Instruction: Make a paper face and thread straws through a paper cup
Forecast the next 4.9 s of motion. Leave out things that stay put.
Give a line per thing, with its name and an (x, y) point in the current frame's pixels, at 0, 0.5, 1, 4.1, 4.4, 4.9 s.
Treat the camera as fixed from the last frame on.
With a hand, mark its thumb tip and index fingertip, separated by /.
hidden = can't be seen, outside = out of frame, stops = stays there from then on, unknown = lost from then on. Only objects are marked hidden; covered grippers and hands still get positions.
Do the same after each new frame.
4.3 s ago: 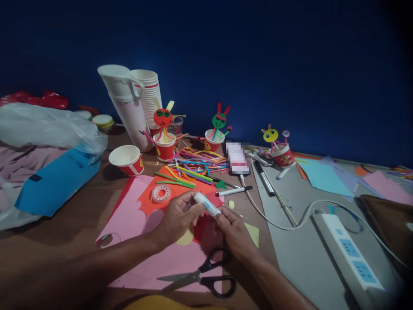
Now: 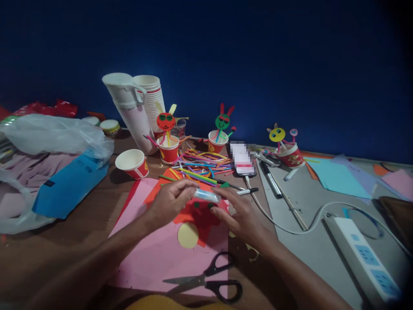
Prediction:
white glue stick: (206, 195) (168, 178) (147, 173) (158, 177) stops
left hand: (194, 187)/(196, 188) (173, 177)/(172, 177) (151, 170)/(149, 173) unknown
right hand: (217, 205)/(213, 190) (225, 223)/(221, 216) (221, 219)/(216, 215) (223, 216)/(218, 212) (221, 215)/(218, 215) (193, 239)/(194, 229)

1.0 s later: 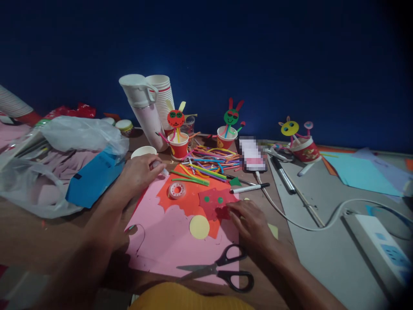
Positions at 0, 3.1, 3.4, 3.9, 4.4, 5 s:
white glue stick: (159, 168) (169, 173) stops
right hand: (231, 212)/(226, 208) (234, 209)/(228, 206) (231, 208)/(228, 209) (204, 231)/(204, 221) (200, 238)/(198, 224) (206, 227)/(203, 217)

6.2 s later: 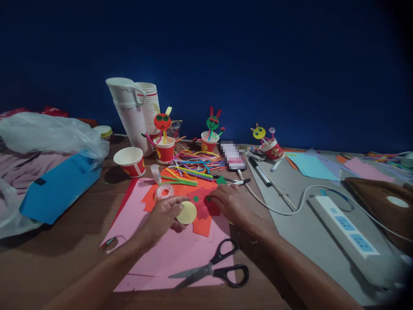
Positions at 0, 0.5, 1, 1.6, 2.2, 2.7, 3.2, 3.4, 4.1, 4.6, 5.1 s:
yellow paper circle: (187, 213) (187, 217) (188, 218) (190, 218) (193, 218) (192, 216) (193, 214) (194, 214) (194, 224) stops
small green paper dot: hidden hidden hidden hidden (199, 207) (194, 211) (193, 210) (194, 206) (196, 214) stops
left hand: (183, 204)/(187, 200) (188, 208)/(189, 205) (188, 208)/(190, 204) (188, 209)/(190, 204) (192, 209)/(196, 212) (190, 212)/(197, 210) (192, 213)/(199, 206) (191, 212)/(197, 203) (192, 216)/(192, 214) (196, 216)/(194, 218) (195, 215)/(193, 219)
right hand: (214, 196)/(209, 200) (213, 196)/(209, 197) (214, 197)/(211, 197) (217, 196)/(214, 199) (205, 208)/(202, 210) (201, 213)/(197, 216) (200, 213)/(196, 216) (201, 212)/(197, 210) (202, 213)/(199, 196) (203, 218)/(195, 199) (203, 209)/(199, 194)

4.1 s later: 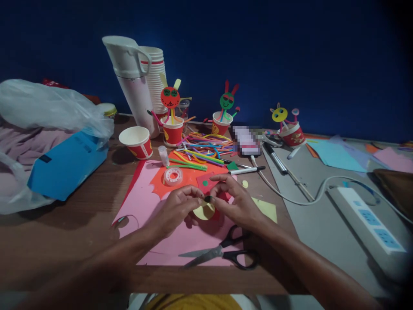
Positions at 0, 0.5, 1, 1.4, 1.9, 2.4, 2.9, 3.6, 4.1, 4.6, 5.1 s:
left hand: (203, 200)/(202, 199) (207, 201)/(204, 203) (206, 200)/(203, 203) (204, 195)/(200, 197) (207, 198)/(203, 199) (206, 197)/(205, 189) (205, 201)/(207, 198) (205, 202)/(208, 199) stops
right hand: (213, 198)/(210, 181) (213, 203)/(206, 183) (215, 194)/(211, 179) (214, 193)/(213, 196) (213, 195)/(213, 199) (214, 193)/(214, 196) (211, 200)/(211, 204) stops

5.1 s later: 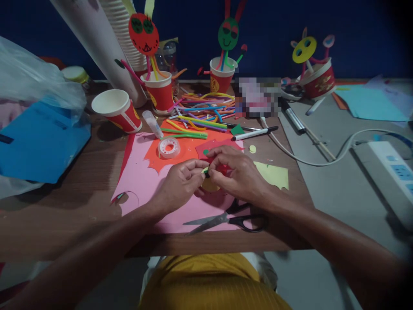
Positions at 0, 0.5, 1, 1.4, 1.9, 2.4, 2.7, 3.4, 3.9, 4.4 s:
yellow paper circle: (210, 181) (209, 181) (208, 174) (208, 175) (211, 176) (211, 179) (211, 178) (209, 171) (209, 170) (201, 170)
small green paper dot: (207, 174) (207, 174) (202, 169) (202, 169) (206, 170) (207, 174) (206, 173) (203, 166) (203, 165) (195, 165)
left hand: (209, 175)/(211, 167) (209, 175)/(211, 169) (203, 168)/(204, 160) (205, 168)/(203, 155) (208, 172)/(207, 160) (207, 169)/(204, 173) (205, 168)/(203, 172) (201, 163)/(199, 167) (200, 158)/(202, 169) (197, 159)/(196, 167)
right hand: (213, 170)/(212, 175) (212, 170)/(212, 175) (218, 148)/(217, 157) (207, 165)/(207, 166) (210, 166)/(212, 171) (209, 168)/(211, 172) (208, 167)/(210, 169) (208, 172)/(208, 176) (207, 172)/(207, 174) (204, 168)/(205, 172)

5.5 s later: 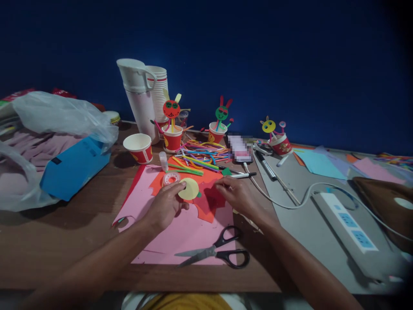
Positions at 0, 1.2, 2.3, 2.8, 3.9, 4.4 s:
yellow paper circle: (188, 189) (189, 197) hidden hidden (183, 194) (182, 196)
small green paper dot: (199, 195) hidden (204, 202) (199, 199) (195, 186) (183, 191)
left hand: (187, 182)/(187, 186) (187, 187)/(193, 185) (199, 199)/(199, 203) (196, 198)/(196, 203) (173, 197)/(169, 206) (177, 201)/(173, 207)
right hand: (218, 186)/(214, 188) (207, 198)/(201, 196) (213, 207)/(207, 211) (213, 198)/(208, 199) (197, 186)/(201, 191) (187, 187)/(189, 192)

